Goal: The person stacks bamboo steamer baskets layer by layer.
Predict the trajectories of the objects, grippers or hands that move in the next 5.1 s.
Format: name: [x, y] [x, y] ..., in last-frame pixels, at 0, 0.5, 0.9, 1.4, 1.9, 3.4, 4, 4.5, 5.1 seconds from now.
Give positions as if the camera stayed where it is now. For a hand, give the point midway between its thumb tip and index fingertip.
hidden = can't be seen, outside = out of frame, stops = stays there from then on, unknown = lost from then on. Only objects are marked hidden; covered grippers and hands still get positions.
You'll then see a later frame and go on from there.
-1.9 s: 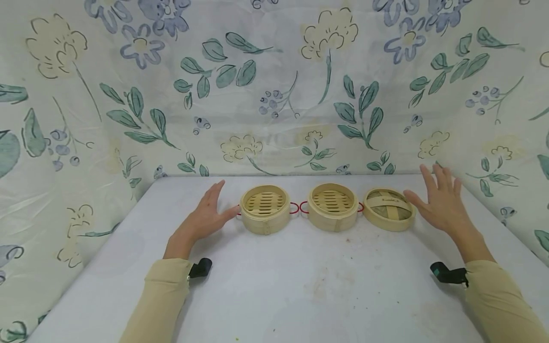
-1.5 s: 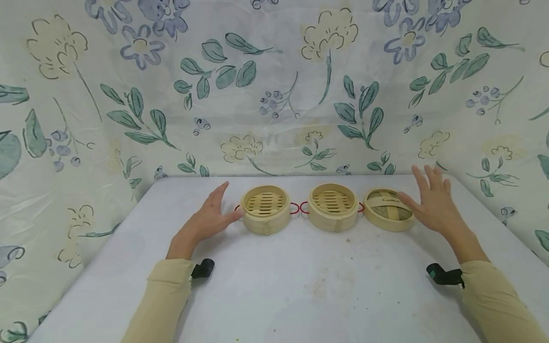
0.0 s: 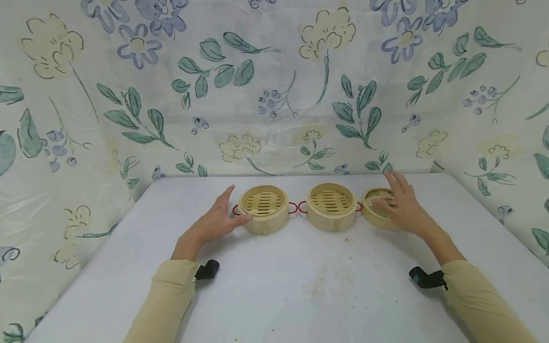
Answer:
right hand: [363, 185] [348, 193] [336, 199] [327, 206] [318, 203] [313, 209] [314, 208] [314, 207] [315, 204]

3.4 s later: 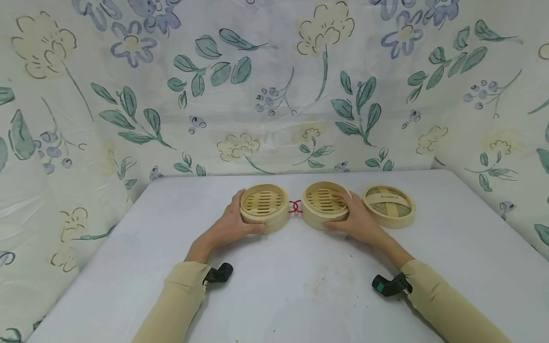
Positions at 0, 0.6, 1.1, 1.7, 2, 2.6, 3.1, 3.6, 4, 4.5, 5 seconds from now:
bamboo steamer basket with red handles: [326, 205] [326, 204] [327, 204] [328, 200] [327, 198] [321, 194] [313, 192] [308, 188] [298, 190] [286, 188] [276, 188]
right hand: [313, 208] [314, 207] [314, 206] [315, 202] [314, 201] [308, 199] [300, 195] [297, 192] [287, 193] [276, 191] [266, 190]

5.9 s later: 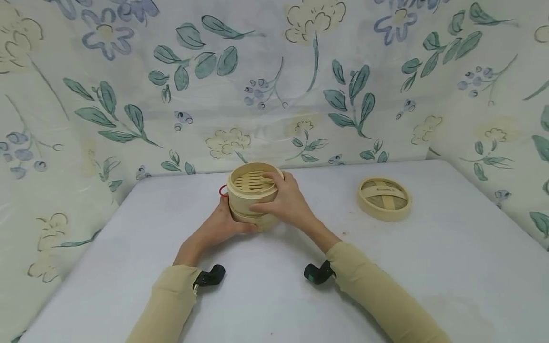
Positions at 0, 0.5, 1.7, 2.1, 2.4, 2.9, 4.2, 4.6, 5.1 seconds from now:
right hand: [243, 191] [242, 189] [255, 187] [281, 180] [298, 175] [312, 179] [357, 181] [363, 185] [366, 189]

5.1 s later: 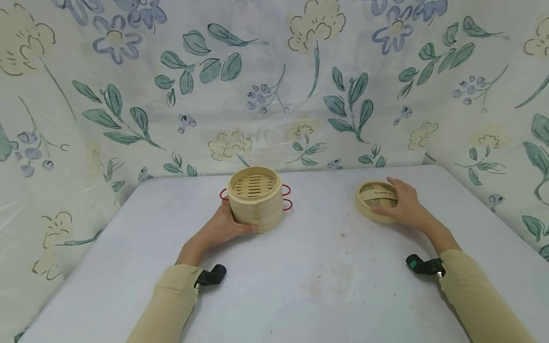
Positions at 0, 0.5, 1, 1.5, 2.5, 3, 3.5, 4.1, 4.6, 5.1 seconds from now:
round bamboo steamer lid: [381, 201] [381, 201] [382, 201] [381, 201] [380, 201] [380, 201] [375, 199] [370, 197] [367, 195] [363, 195]
right hand: [365, 192] [362, 196] [363, 198] [362, 202] [362, 201] [362, 201] [357, 198] [352, 197] [349, 195] [345, 195]

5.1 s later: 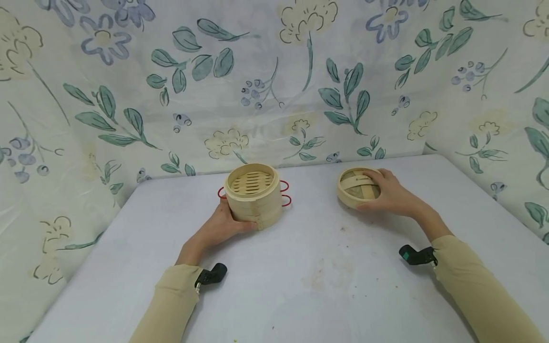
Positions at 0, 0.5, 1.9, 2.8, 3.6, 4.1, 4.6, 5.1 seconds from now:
round bamboo steamer lid: [361, 188] [356, 188] [347, 180] [333, 175] [319, 163] [301, 166] [281, 168] [268, 174]
right hand: [344, 188] [338, 189] [331, 181] [316, 178] [303, 166] [286, 169] [267, 170] [255, 174]

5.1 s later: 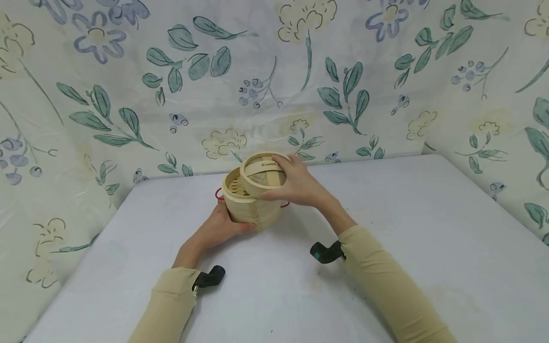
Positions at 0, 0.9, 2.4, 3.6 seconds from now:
round bamboo steamer lid: [267, 174] [249, 175] stops
right hand: [253, 175] [235, 174] [244, 175] [258, 175]

